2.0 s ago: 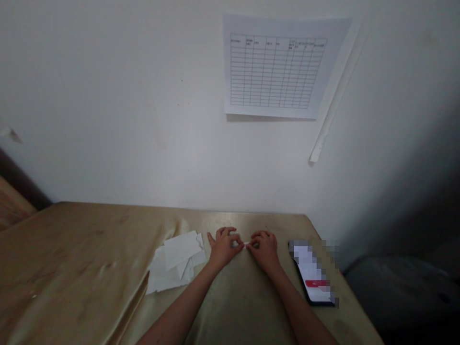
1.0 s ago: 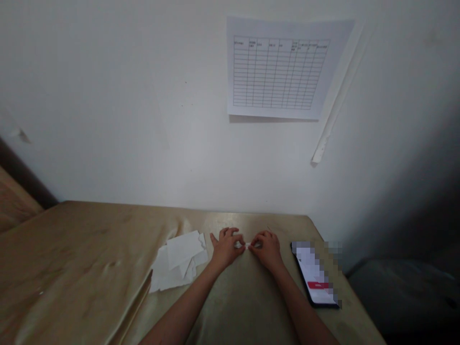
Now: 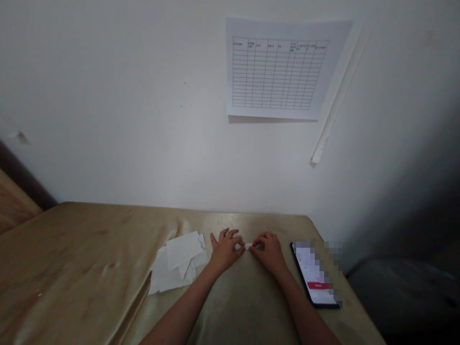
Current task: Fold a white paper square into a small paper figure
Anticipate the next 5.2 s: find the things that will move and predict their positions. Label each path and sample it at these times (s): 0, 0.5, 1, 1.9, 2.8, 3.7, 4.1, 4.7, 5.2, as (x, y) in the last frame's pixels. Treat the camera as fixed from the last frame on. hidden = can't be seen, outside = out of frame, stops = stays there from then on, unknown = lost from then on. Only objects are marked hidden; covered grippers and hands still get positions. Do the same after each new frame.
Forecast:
small folded white paper: (248, 246) (247, 246) (248, 246) (246, 245) (243, 235) (249, 238) (249, 237) stops

